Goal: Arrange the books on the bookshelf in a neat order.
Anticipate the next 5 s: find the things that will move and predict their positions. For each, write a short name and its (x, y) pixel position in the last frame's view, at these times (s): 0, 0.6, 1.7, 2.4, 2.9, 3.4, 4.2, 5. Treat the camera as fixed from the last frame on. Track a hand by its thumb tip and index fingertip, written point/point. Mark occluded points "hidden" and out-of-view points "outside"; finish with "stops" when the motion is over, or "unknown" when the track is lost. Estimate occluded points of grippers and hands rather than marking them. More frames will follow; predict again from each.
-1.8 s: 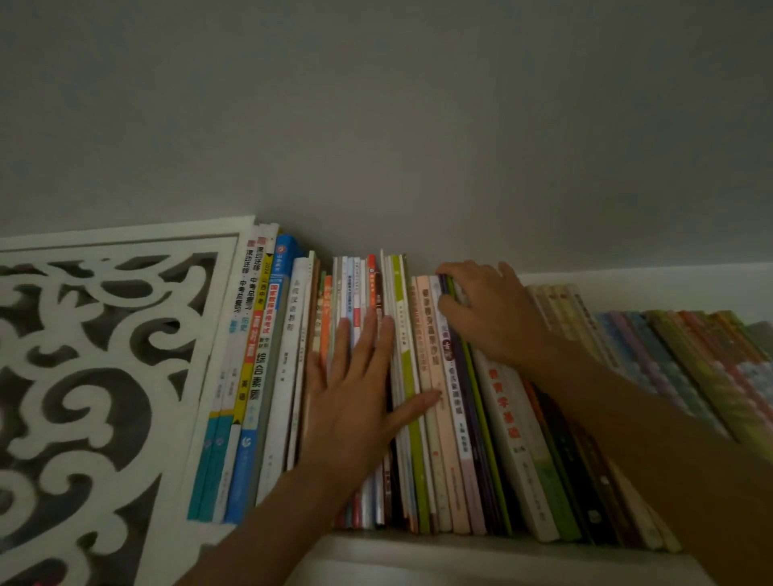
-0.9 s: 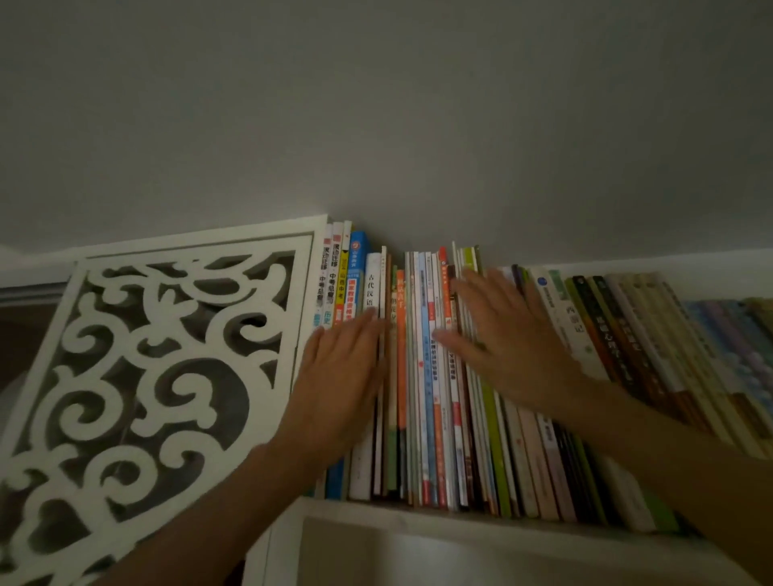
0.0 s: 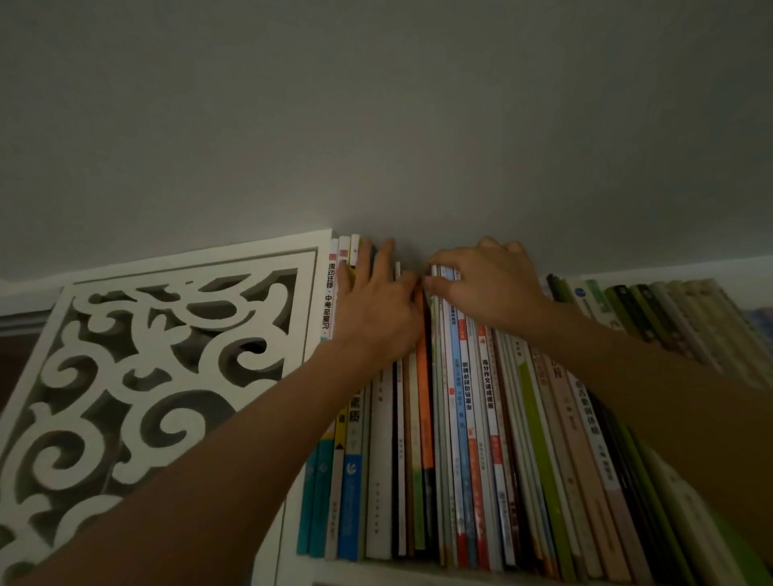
orange paperback with a green book behind it: (422, 411) (420, 410) (419, 402) (416, 392) (419, 424) (568, 327) outside (747, 420)
set of cream-yellow books: (713, 338) (713, 338) (713, 338) (713, 338) (713, 338) (713, 338) outside outside
left hand: (423, 283)/(418, 268) (409, 301)/(415, 269) (386, 297)/(394, 255) (410, 312)/(388, 273) (411, 390)/(397, 352) (501, 265)/(428, 210) outside/(764, 243) (745, 388)/(644, 326)
right hand: (422, 268)/(418, 257) (422, 271)/(418, 263) (440, 278)/(417, 261) (460, 344)/(446, 286) (503, 428)/(475, 378) (653, 390)/(723, 330) (738, 373)/outside (726, 388)/outside

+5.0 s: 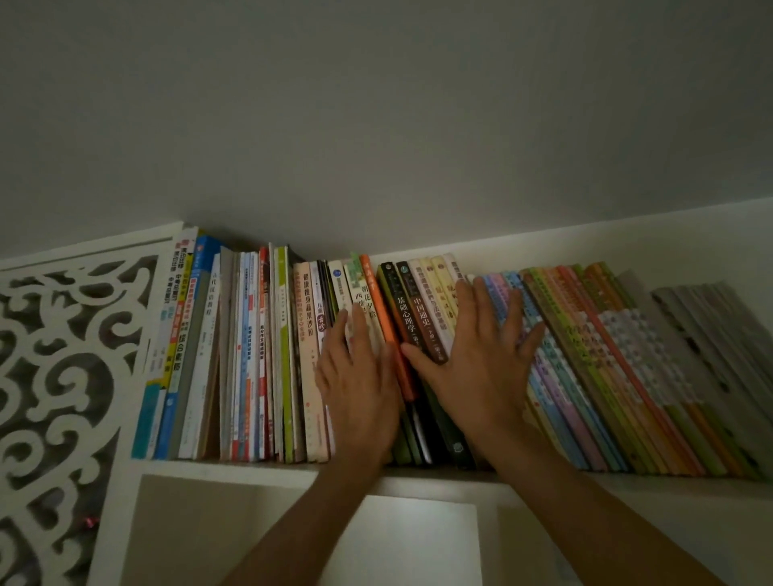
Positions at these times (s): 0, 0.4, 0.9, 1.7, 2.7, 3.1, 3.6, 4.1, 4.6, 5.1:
orange paperback with a green book behind it: (393, 356) (374, 346) stops
bunch of thin grey booklets: (722, 369) (722, 369) (722, 369) (710, 374) (675, 365) (710, 374) stops
left hand: (396, 336)/(359, 295) (390, 344)/(363, 294) (409, 394)/(377, 327) (385, 258)/(368, 255) (656, 454)/(606, 320) (545, 385)/(476, 296) (505, 417)/(439, 316) (358, 446)/(303, 340) (305, 433)/(266, 335) (290, 431)/(252, 336)
right hand: (401, 336)/(468, 270) (387, 345)/(444, 271) (641, 359)/(743, 317) (637, 376)/(720, 312) (660, 364)/(699, 309) (551, 406)/(543, 345) (479, 433)/(491, 318) (402, 458)/(399, 328) (352, 460)/(330, 346) (327, 450)/(314, 340)

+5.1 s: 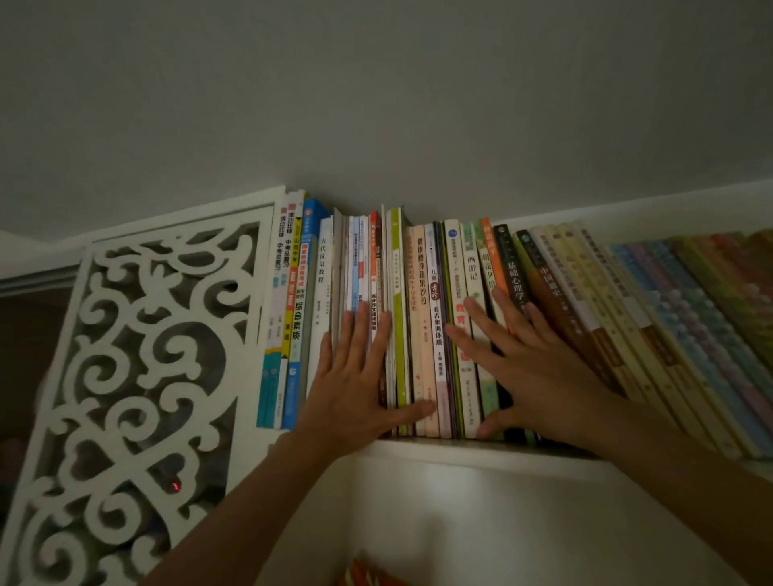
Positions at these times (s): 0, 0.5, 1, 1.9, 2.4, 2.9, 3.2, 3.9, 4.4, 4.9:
set of thin colourful books: (719, 332) (719, 332) (719, 332) (719, 332) (719, 332) (719, 332) (724, 343) (683, 338) (692, 340) (715, 340)
set of cream-yellow books: (628, 332) (628, 332) (628, 332) (628, 332) (572, 327) (580, 322) stops
left hand: (435, 406)/(381, 305) (379, 285)/(341, 236) (374, 284)/(350, 238) (579, 379)/(516, 275) (586, 430)/(512, 292) (728, 385)/(607, 261) (703, 419)/(578, 285) outside/(738, 290) (760, 392)/(686, 288) (440, 374)/(391, 307)
right hand: (467, 428)/(455, 309) (406, 285)/(413, 229) (412, 275)/(425, 233) (634, 361)/(669, 273) (554, 395)/(608, 303) outside outside outside outside (519, 439)/(515, 324)

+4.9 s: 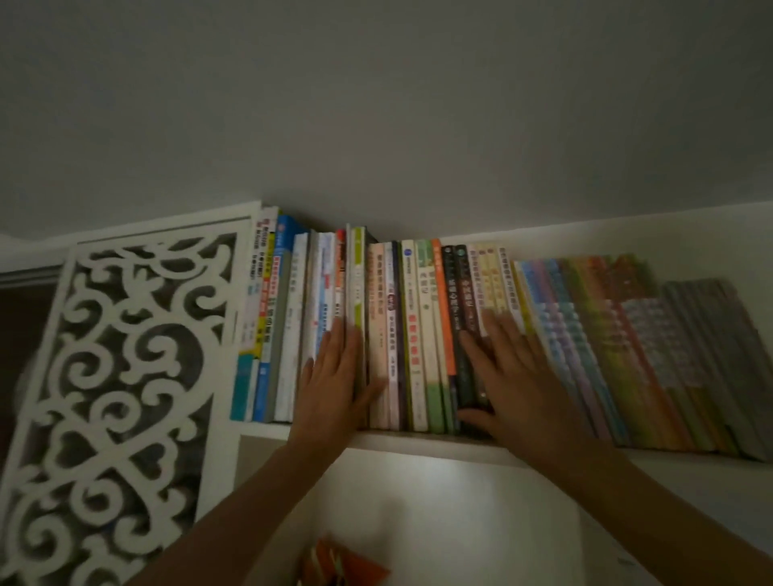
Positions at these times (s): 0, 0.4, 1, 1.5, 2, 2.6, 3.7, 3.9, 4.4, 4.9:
thin animal books with a lion cover: (345, 314) (345, 314) (345, 314) (345, 314) (345, 314) (348, 331) (330, 324) (338, 321) (310, 331) (308, 333)
left hand: (388, 376)/(351, 317) (364, 387)/(340, 325) (299, 391)/(252, 326) (296, 386)/(249, 327) (324, 280)/(325, 251) (348, 270)/(344, 231) (327, 277)/(331, 288) (356, 305)/(338, 304) (306, 303)/(315, 318) (323, 317)/(315, 290)
right hand: (454, 431)/(456, 334) (419, 414)/(432, 309) (333, 385)/(361, 329) (337, 361)/(349, 312) (365, 245)/(346, 213) (371, 241)/(345, 228) (389, 345)/(353, 288) (379, 349)/(353, 292) (444, 337)/(520, 282) (448, 339)/(527, 285)

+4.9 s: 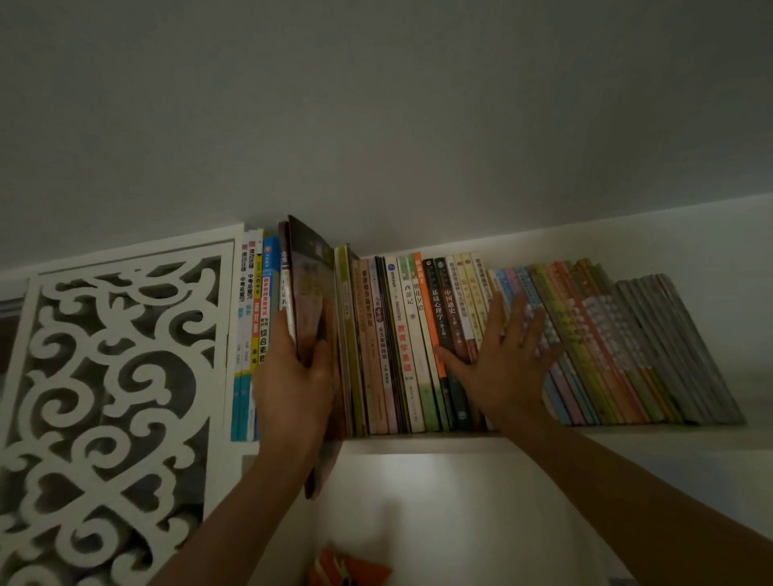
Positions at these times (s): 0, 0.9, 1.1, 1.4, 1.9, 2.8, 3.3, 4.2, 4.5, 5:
thin animal books with a lion cover: (314, 350) (372, 341) (405, 336) (427, 344) (439, 331) (440, 337) stops
bunch of thin grey booklets: (679, 350) (679, 350) (679, 350) (679, 350) (679, 350) (679, 350) (679, 350) outside outside (745, 328)
set of cream-yellow books: (481, 326) (489, 328) (499, 327) (515, 329) (499, 329) (498, 336) stops
left hand: (326, 334)/(317, 310) (355, 321)/(350, 286) (389, 316)/(379, 276) (414, 324)/(390, 287) (439, 322)/(419, 302) (455, 351)/(433, 308) (481, 361)/(455, 316) outside outside outside/(767, 338)
right hand: (436, 344)/(501, 291) (445, 340)/(493, 284) (455, 337)/(500, 284) (468, 332)/(513, 283) (459, 334)/(501, 283) (460, 347)/(491, 289) (562, 343)/(587, 305) outside outside outside

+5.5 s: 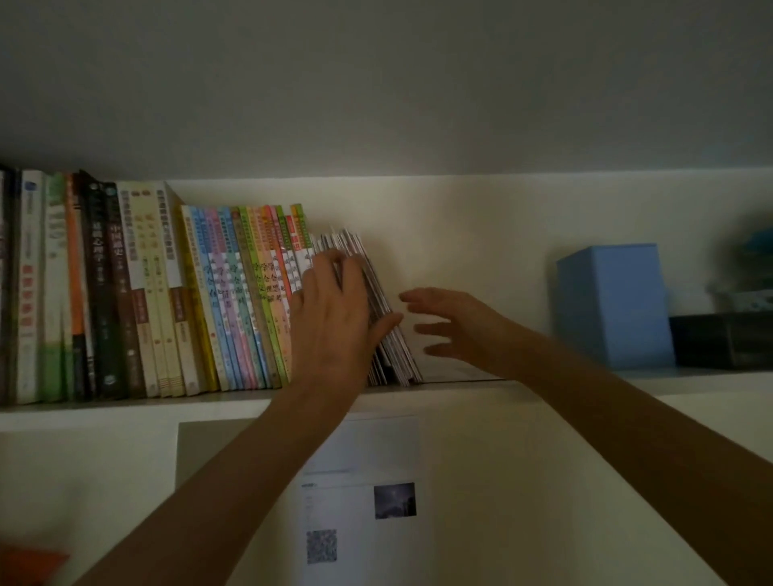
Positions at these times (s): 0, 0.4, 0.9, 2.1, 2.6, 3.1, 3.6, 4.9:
bunch of thin grey booklets: (377, 308) (390, 313) (396, 311) (339, 309) (290, 303) (279, 298) (228, 291) hidden
single thin white booklet: (477, 379) (488, 376) (442, 309) (375, 309) (391, 312) hidden hidden hidden
left hand: (395, 312)/(353, 264) (394, 326)/(377, 292) (393, 333)/(376, 280) (328, 337)/(321, 286) (187, 337)/(177, 274) (188, 352)/(142, 271) (107, 321)/(67, 252) outside
right hand: (408, 297)/(396, 298) (517, 403)/(493, 376) (472, 268)/(440, 273) (346, 333)/(356, 259) (323, 326)/(355, 242) (312, 310)/(375, 269) (280, 303)/(336, 257) (36, 208)/(62, 168)

